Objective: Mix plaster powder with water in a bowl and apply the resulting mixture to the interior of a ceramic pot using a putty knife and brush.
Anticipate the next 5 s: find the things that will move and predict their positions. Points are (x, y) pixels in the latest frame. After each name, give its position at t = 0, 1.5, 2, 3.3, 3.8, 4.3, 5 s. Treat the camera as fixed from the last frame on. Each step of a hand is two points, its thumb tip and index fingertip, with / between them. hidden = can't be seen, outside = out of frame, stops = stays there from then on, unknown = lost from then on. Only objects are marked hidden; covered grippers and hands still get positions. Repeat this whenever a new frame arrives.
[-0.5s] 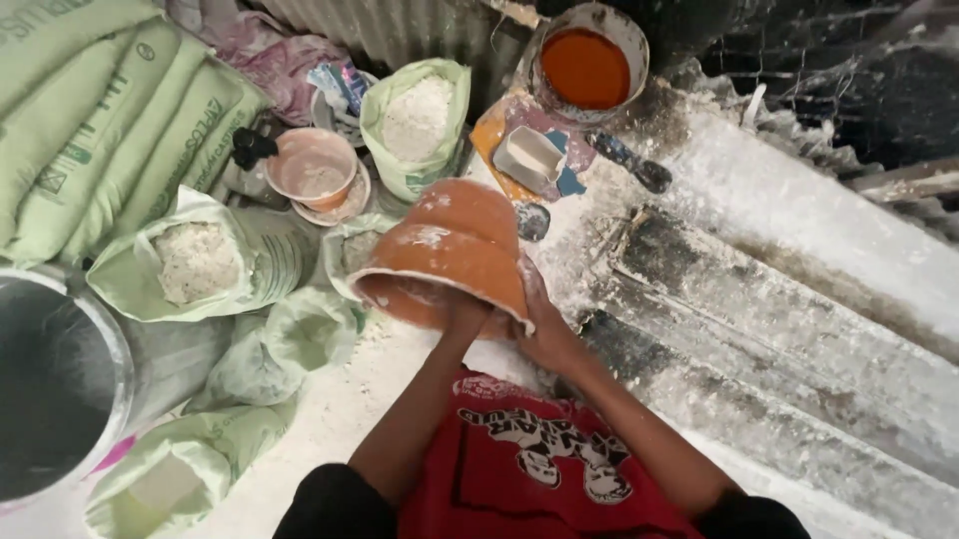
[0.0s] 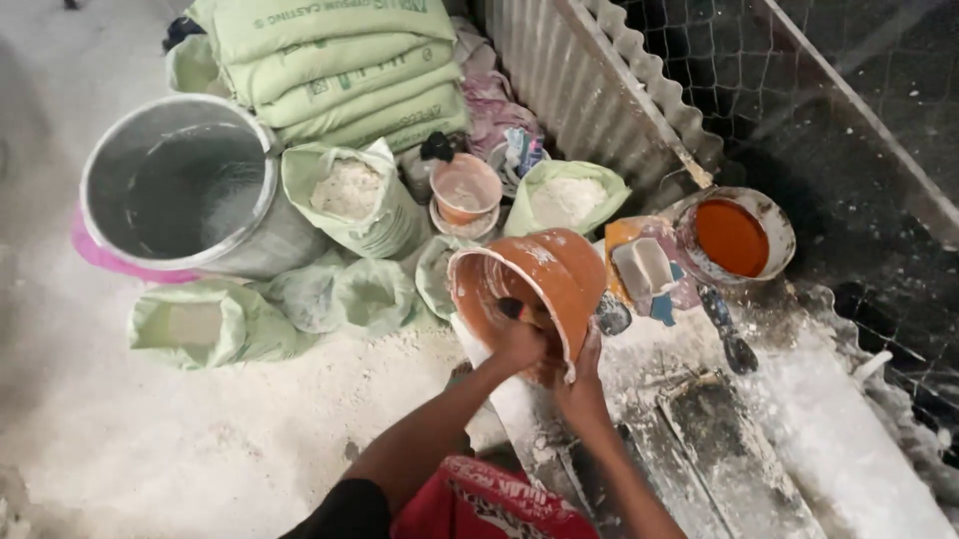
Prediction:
terracotta-colored pot: (527, 299) (482, 271) (461, 264) (448, 296) (454, 298) (451, 270) (455, 286)
wide paintbrush with wooden handle: (530, 317) (495, 310) (477, 302) (503, 320) (505, 292) (491, 326) (441, 254)
left hand: (534, 331)/(532, 328) (524, 307)/(513, 307) (503, 317)/(496, 290) (502, 305)/(510, 298) (513, 302)/(507, 297) (492, 317)/(503, 309) (480, 259)/(471, 254)
right hand: (564, 363)/(591, 314) (528, 325)/(558, 271) (507, 298)/(544, 259) (447, 239)/(440, 231) (452, 234)/(449, 220) (460, 200)/(463, 199) (496, 224)/(497, 220)

